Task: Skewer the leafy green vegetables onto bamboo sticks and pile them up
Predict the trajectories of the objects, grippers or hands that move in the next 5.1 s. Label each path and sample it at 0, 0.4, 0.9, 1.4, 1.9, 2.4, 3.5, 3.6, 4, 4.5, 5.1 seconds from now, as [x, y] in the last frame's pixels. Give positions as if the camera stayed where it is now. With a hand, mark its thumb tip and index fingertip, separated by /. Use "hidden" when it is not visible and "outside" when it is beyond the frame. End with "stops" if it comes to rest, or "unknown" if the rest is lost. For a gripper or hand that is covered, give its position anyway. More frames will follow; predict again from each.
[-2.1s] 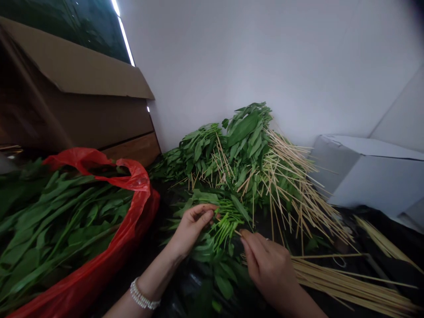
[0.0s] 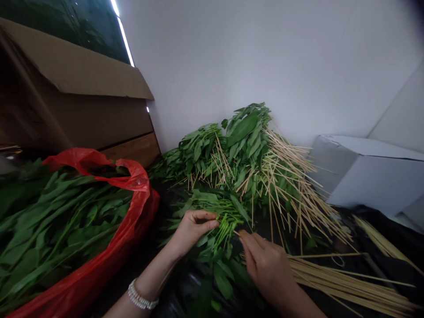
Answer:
bamboo skewer with leafy greens: [237, 232] [236, 232] [231, 233] [231, 235] [233, 235] [229, 217] [229, 199] [237, 175] [277, 99] [273, 120] [273, 120]
leafy green stem: [209, 234] [208, 234] [209, 239] [209, 242] [209, 239] [199, 225] hidden hidden hidden hidden hidden
left hand: [221, 223]/[219, 219] [219, 222]/[216, 219] [228, 234]/[228, 230] [228, 236]/[229, 231] [223, 226]/[226, 228] [213, 213]/[212, 212] [221, 229]/[222, 221] [220, 230]/[222, 221] [220, 226]/[221, 220] [222, 226]/[225, 222] [227, 236]/[229, 233]
right hand: [245, 242]/[238, 234] [245, 243]/[237, 235] [242, 244]/[234, 236] [243, 246]/[234, 239] [244, 244]/[235, 237] [249, 236]/[242, 229] [275, 225]/[258, 211] [281, 204]/[267, 192] [284, 120]/[285, 116] [283, 134]/[284, 127] [286, 260]/[276, 264]

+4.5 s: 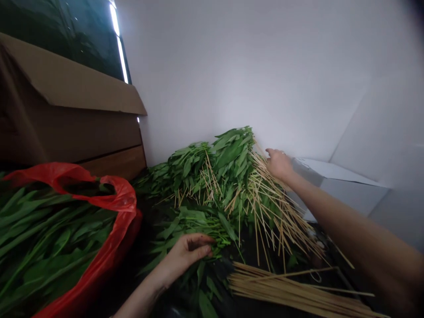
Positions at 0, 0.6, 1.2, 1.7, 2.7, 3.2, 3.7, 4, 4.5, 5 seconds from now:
bamboo skewer: hidden [261, 273] [249, 252] [232, 251] [232, 255] [231, 258] [244, 247] [271, 235] [259, 239] [251, 242]
leafy green stem: hidden [199, 266] [192, 252] [195, 255] [198, 258] [201, 261] [217, 248] [244, 236] [243, 260] [233, 265]
left hand: [212, 249]/[214, 244] [215, 260]/[217, 256] [209, 241]/[207, 237] [210, 241]/[212, 237] [214, 243]/[216, 242] [216, 250]/[217, 250] [216, 266]/[218, 246] [189, 250]/[207, 233] [213, 255]/[222, 250] [210, 248]/[218, 243]
right hand: [266, 158]/[266, 152] [273, 282]/[264, 288] [258, 259]/[244, 252] [245, 263]/[230, 247] [242, 265]/[229, 249] [239, 267]/[227, 253] [250, 254]/[240, 245] [272, 240]/[268, 231] [266, 247]/[257, 236] [259, 252]/[248, 241]

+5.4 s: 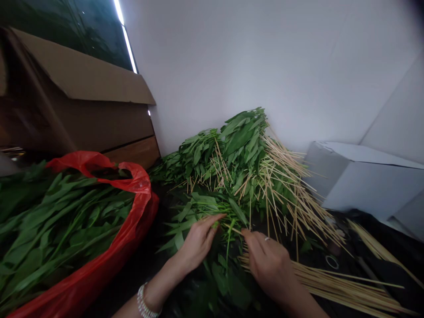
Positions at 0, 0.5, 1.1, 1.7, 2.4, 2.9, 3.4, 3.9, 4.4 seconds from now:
leafy green stem: [227, 249] [224, 251] [224, 250] [224, 249] [223, 249] [222, 251] [221, 252] stops
leafy green stem: [211, 242] [208, 245] [206, 243] [205, 244] [205, 244] [206, 247] [206, 246] [207, 249] [210, 252]
left hand: [219, 226]/[228, 216] [219, 229]/[229, 225] [224, 224]/[227, 220] [223, 223]/[224, 223] [224, 225]/[224, 224] [225, 226]/[225, 230] [223, 224]/[225, 219] [226, 227]/[225, 229] [229, 232]/[230, 232]
right hand: [253, 243]/[242, 231] [251, 244]/[240, 231] [252, 243]/[241, 230] [253, 244]/[241, 230] [251, 245]/[240, 230] [249, 246]/[238, 232] [246, 245]/[237, 233] [245, 246]/[235, 235] [243, 245]/[235, 238]

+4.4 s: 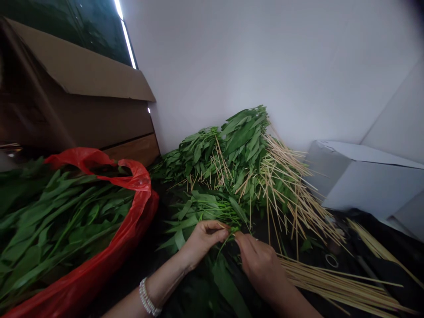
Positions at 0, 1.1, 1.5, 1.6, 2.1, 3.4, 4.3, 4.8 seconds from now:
bamboo skewer: [238, 238] [240, 242] [243, 233] [243, 233] [242, 233] [240, 237] [258, 294] [255, 291]
leafy green stem: [221, 253] [229, 259] [230, 254] [230, 254] [230, 253] [229, 255] hidden hidden
leafy green stem: [210, 250] [217, 255] [216, 248] [217, 248] [216, 248] [217, 252] hidden hidden
leafy green stem: hidden [200, 256] [200, 252] [200, 252] [200, 253] [201, 256] [203, 274] hidden
left hand: [229, 230]/[230, 230] [224, 225]/[225, 217] [220, 216]/[225, 214] [220, 216]/[224, 214] [223, 219]/[227, 223] [227, 228]/[228, 231] [233, 244]/[238, 242] [237, 253]/[241, 255]
right hand: [244, 243]/[235, 236] [245, 250]/[238, 243] [250, 242]/[242, 236] [249, 242]/[242, 236] [249, 242]/[241, 233] [249, 247]/[238, 236] [222, 305]/[222, 316] [220, 300]/[219, 307]

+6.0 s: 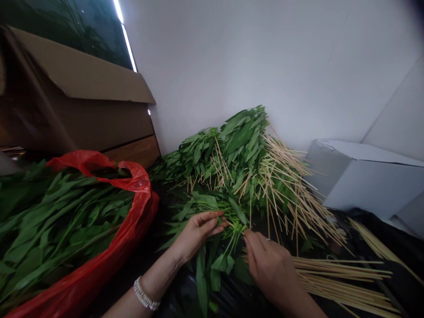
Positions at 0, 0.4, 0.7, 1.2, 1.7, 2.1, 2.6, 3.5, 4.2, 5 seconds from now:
bamboo skewer: [245, 233] [241, 236] [242, 236] [242, 235] [241, 236] [241, 236] [240, 238] [240, 238] [228, 265] [240, 239]
leafy green stem: [201, 251] [201, 253] [201, 252] [201, 252] [201, 253] [201, 253] [201, 256] [201, 257] [201, 281] hidden
left hand: [220, 219]/[224, 214] [221, 222]/[222, 220] [221, 222]/[224, 219] [222, 223]/[225, 221] [223, 224]/[224, 222] [224, 226]/[224, 222] [224, 227]/[223, 225] [227, 237]/[227, 229] [226, 243]/[226, 236] [223, 223]/[224, 216]
right hand: [252, 242]/[243, 236] [248, 243]/[240, 237] [248, 242]/[241, 237] [249, 242]/[241, 236] [249, 243]/[241, 237] [248, 245]/[240, 237] [248, 247]/[239, 238] [249, 248]/[238, 242] [233, 273]/[228, 271] [247, 247]/[238, 242]

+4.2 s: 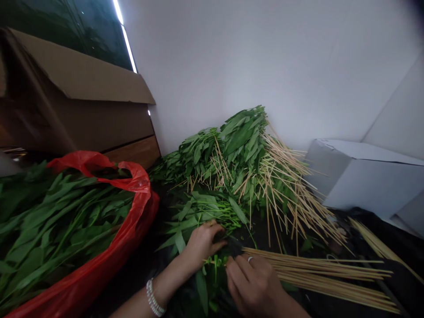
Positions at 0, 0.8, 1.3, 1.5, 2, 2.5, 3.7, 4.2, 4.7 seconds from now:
bamboo skewer: [227, 264] [239, 238] [241, 235] [241, 235] [241, 235] [241, 235] [239, 237] stops
leafy green stem: [206, 242] [200, 247] [201, 247] [199, 248] [198, 250] stops
left hand: [225, 243]/[226, 236] [223, 223]/[224, 216] [222, 222]/[226, 220] [223, 223]/[223, 222] [226, 228]/[225, 225] [226, 227]/[223, 229] [224, 224]/[225, 224] [223, 226]/[222, 229] [225, 228]/[223, 232]
right hand: [233, 273]/[227, 271] [246, 247]/[238, 242] [247, 243]/[239, 240] [247, 243]/[239, 239] [247, 243]/[240, 238] [247, 243]/[239, 237] [247, 245]/[238, 238] [247, 248]/[237, 238] [249, 251]/[236, 239]

